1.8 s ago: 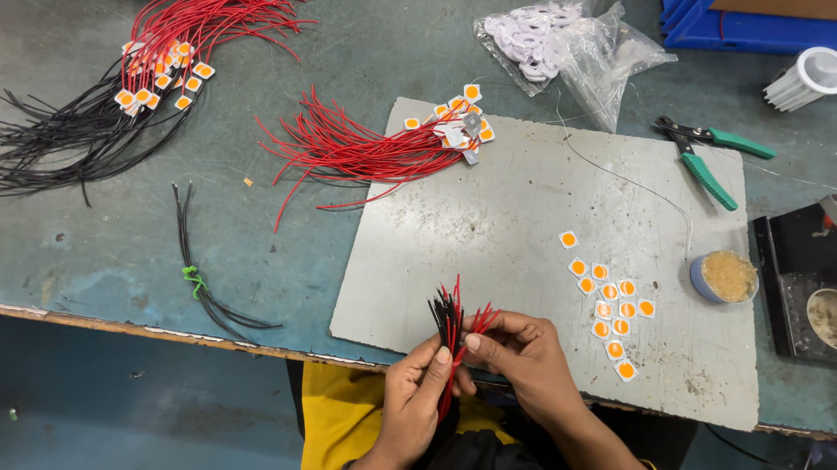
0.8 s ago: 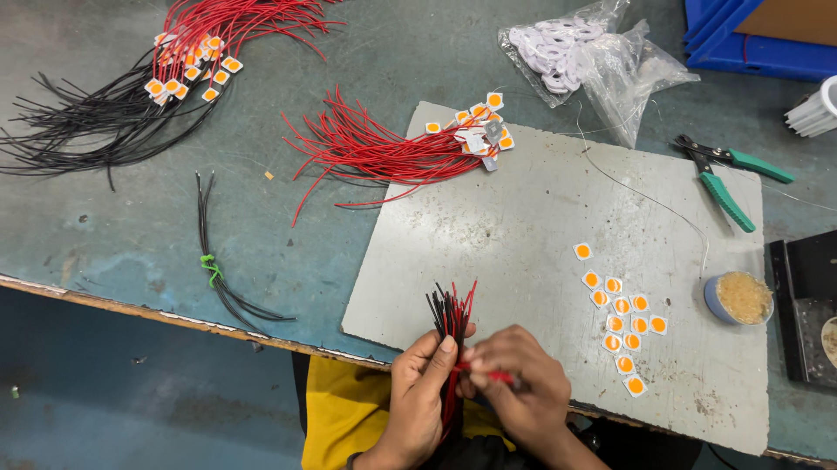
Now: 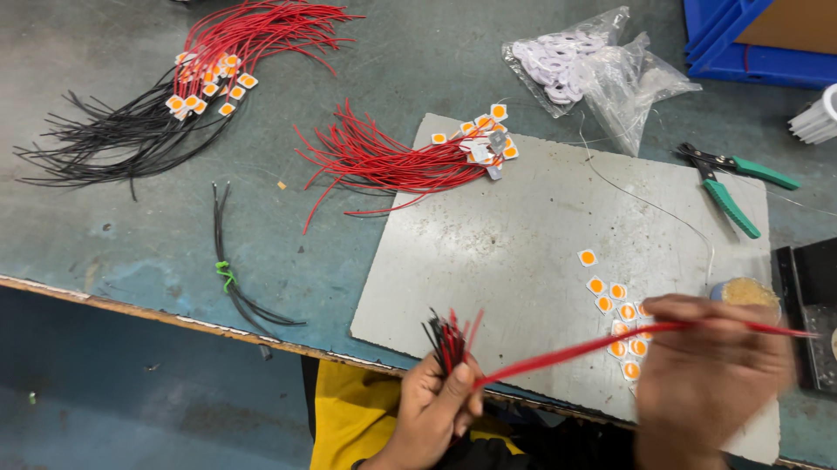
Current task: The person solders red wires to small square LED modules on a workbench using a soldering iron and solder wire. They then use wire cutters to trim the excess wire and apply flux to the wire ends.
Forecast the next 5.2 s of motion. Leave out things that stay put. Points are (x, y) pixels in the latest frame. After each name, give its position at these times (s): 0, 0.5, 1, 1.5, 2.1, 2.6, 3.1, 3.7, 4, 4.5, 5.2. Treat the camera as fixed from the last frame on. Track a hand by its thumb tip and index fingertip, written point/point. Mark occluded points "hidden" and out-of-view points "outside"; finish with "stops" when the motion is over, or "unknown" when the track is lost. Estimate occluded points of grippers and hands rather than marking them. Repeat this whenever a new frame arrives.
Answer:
tied bundle of black and red wires: (450, 352) (451, 362) (452, 359) (450, 355) (436, 358) (442, 353) (447, 359) (428, 373) (353, 315) (288, 273) (288, 273)
small bunch of red wires: (602, 343) (589, 431) (527, 386) (521, 392) (742, 368) (530, 376) (518, 374) (622, 342) (644, 398) (583, 304) (559, 352)
left hand: (463, 367)/(477, 377) (454, 376)/(477, 388) (452, 372)/(480, 375) (454, 368)/(481, 373) (440, 369)/(468, 382) (443, 369)/(474, 362) (455, 376)/(476, 363) (439, 392)/(453, 387) (368, 325)/(364, 310) (546, 347)/(543, 303) (535, 356)/(549, 390)
right hand: (701, 325)/(687, 329) (648, 322)/(611, 328) (477, 365)/(476, 346) (483, 349)/(488, 358) (791, 291)/(776, 317) (475, 376)/(474, 353) (467, 361)/(472, 365) (715, 295)/(673, 307) (764, 300)/(726, 299) (577, 302)/(557, 307) (596, 353)/(559, 340)

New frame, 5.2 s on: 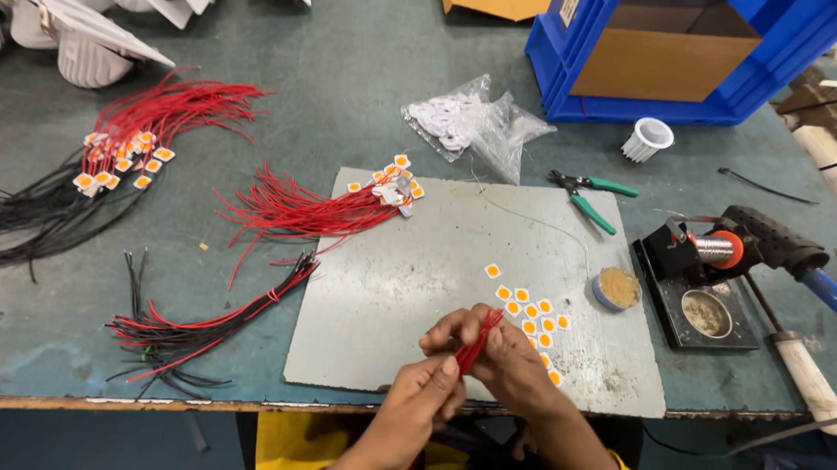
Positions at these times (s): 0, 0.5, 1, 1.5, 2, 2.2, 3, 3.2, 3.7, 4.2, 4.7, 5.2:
small bunch of red wires: (471, 350) (501, 366) (510, 359) (506, 360) (496, 367) (483, 368) (479, 399) (452, 377) (468, 363) (478, 366) (471, 375) (477, 367)
single red wire: hidden hidden hidden hidden (515, 374) (602, 304) (280, 263) (299, 288) stops
left hand: (454, 360)/(472, 389) (486, 380)/(492, 376) (498, 375)/(503, 379) (497, 379)/(505, 380) (490, 381)/(499, 376) (479, 381)/(492, 383) (468, 406)/(485, 418) (446, 390)/(463, 399) (461, 379)/(483, 385) (473, 389)/(472, 406) (475, 384)/(480, 390) (474, 379)/(487, 376)
right hand: (494, 339)/(468, 338) (507, 371)/(536, 310) (505, 370)/(518, 315) (509, 367)/(523, 318) (527, 367)/(541, 367) (697, 265)/(696, 281) (363, 217)/(359, 209) (407, 262)/(397, 223) (469, 376)/(454, 364) (478, 370)/(481, 333) (482, 367)/(478, 351) (483, 372)/(471, 359)

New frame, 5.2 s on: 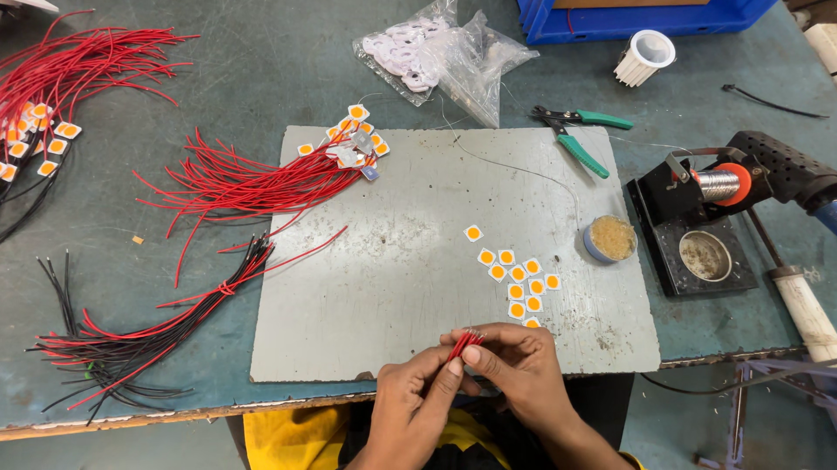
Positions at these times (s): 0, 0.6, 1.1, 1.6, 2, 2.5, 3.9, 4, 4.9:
small bunch of red wires: (462, 346) (463, 348) (458, 345) (438, 361) (425, 342) (429, 348) (407, 392) (408, 393) (415, 377)
green-handled wire cutters: (572, 128) (572, 128) (572, 128) (572, 128) (573, 127) (645, 37) (486, 420) stops
left hand: (458, 362)/(472, 355) (459, 362)/(463, 359) (454, 360)/(462, 354) (432, 370)/(443, 381) (422, 355)/(437, 368) (441, 353)/(448, 361) (438, 376)/(438, 382) (437, 377)/(439, 382) (425, 377)/(424, 363)
right hand: (468, 351)/(455, 335) (470, 351)/(466, 348) (465, 350)/(455, 337) (554, 173)/(571, 119) (569, 175)/(566, 100) (653, 94)/(660, 26) (504, 469)/(458, 387) (504, 469)/(455, 387) (508, 467)/(461, 394)

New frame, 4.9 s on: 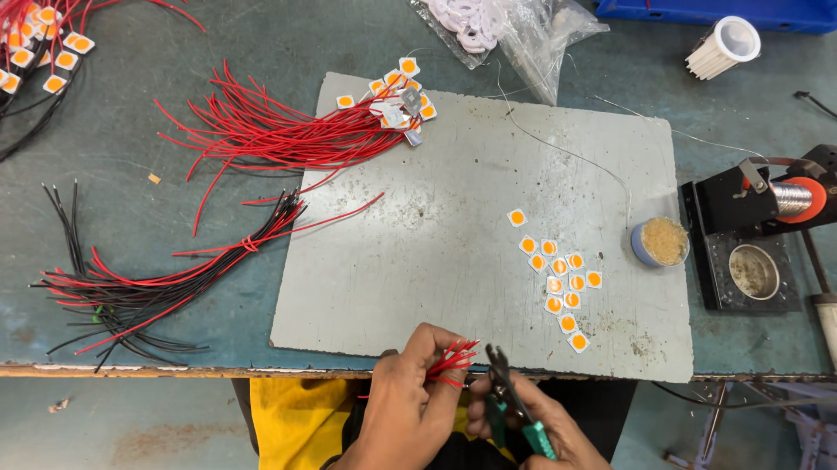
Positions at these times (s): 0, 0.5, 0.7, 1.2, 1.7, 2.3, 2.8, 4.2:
small bunch of red wires: (447, 363) (447, 390) (445, 397) (398, 421) (327, 376) (359, 367) (369, 366) (368, 400)
green-handled wire cutters: (513, 409) (501, 402) (498, 402) (464, 407) (425, 397) (449, 390) (449, 394) (450, 410)
left hand: (459, 364)/(458, 350) (472, 365)/(469, 355) (469, 364)/(464, 354) (416, 378)/(409, 369) (334, 388)/(336, 366) (350, 366)/(365, 374) (371, 371)/(375, 377) (395, 374)/(394, 365)
right hand: (528, 462)/(482, 381) (524, 460)/(473, 375) (520, 458)/(470, 373) (483, 455)/(440, 380) (432, 398)/(408, 375) (451, 405)/(426, 372) (459, 404)/(425, 382) (467, 444)/(423, 383)

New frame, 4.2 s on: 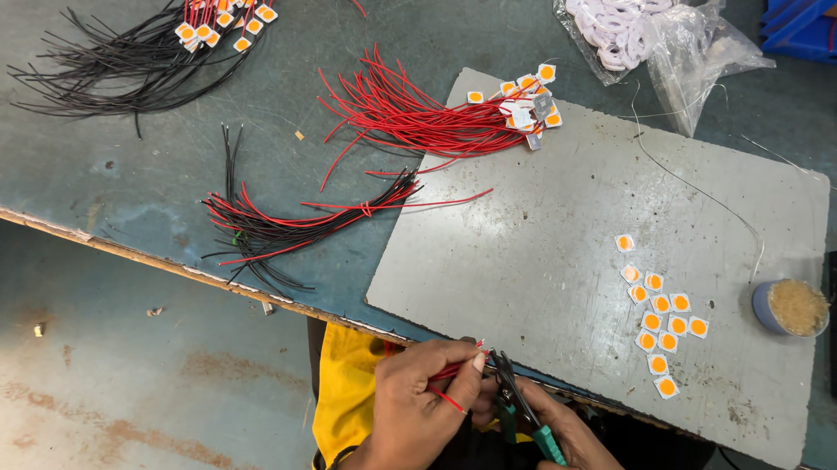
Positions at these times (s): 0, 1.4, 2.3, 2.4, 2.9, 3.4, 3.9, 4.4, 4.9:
small bunch of red wires: (447, 376) (377, 394) (420, 352) (418, 357) (422, 359) (421, 362) (423, 372) (420, 375) (400, 353)
green-handled wire cutters: (519, 411) (466, 403) (499, 399) (500, 400) (499, 398) (495, 404) (493, 409) (490, 408) (495, 394)
left hand: (478, 360)/(477, 351) (406, 371)/(410, 362) (437, 363)/(442, 358) (434, 362)/(437, 348) (445, 358)/(449, 359) (451, 364)/(445, 369) (453, 376)/(455, 377) (445, 378)/(448, 375) (413, 364)/(424, 362)
right hand: (532, 449)/(488, 380) (483, 440)/(447, 391) (503, 432)/(471, 378) (509, 430)/(471, 378) (514, 434)/(470, 381) (504, 450)/(471, 378) (515, 464)/(468, 375) (517, 458)/(467, 389) (484, 384)/(465, 377)

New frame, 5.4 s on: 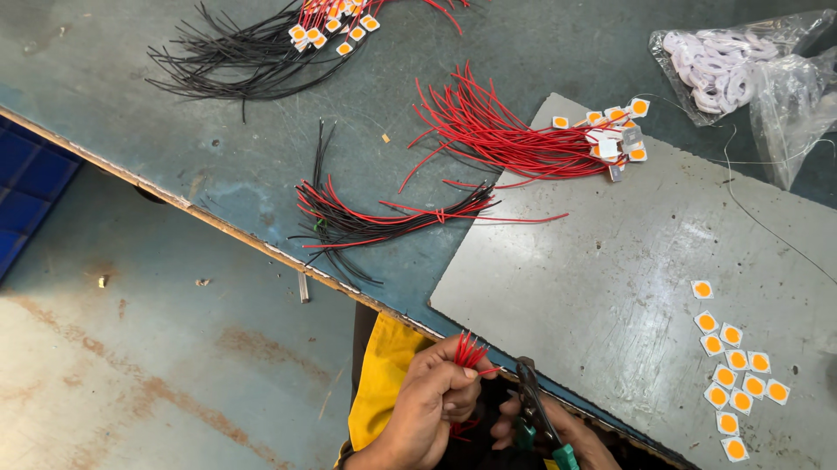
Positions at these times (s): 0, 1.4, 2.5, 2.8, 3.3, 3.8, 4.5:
small bunch of red wires: (468, 355) (501, 383) (494, 398) (493, 399) (492, 396) (482, 380) (527, 384)
green-handled wire cutters: (538, 420) (553, 436) (557, 451) (556, 452) (554, 449) (561, 434) (835, 222)
left hand: (467, 372)/(482, 374) (523, 383)/(523, 373) (514, 406)/(514, 397) (514, 405)/(515, 400) (516, 400)/(512, 400) (508, 385)/(508, 394) (522, 385)/(531, 395)
right hand: (539, 406)/(509, 403) outside/(528, 404) outside/(525, 405) outside/(533, 404) outside/(524, 407) outside/(532, 404) (803, 250)/(836, 195)

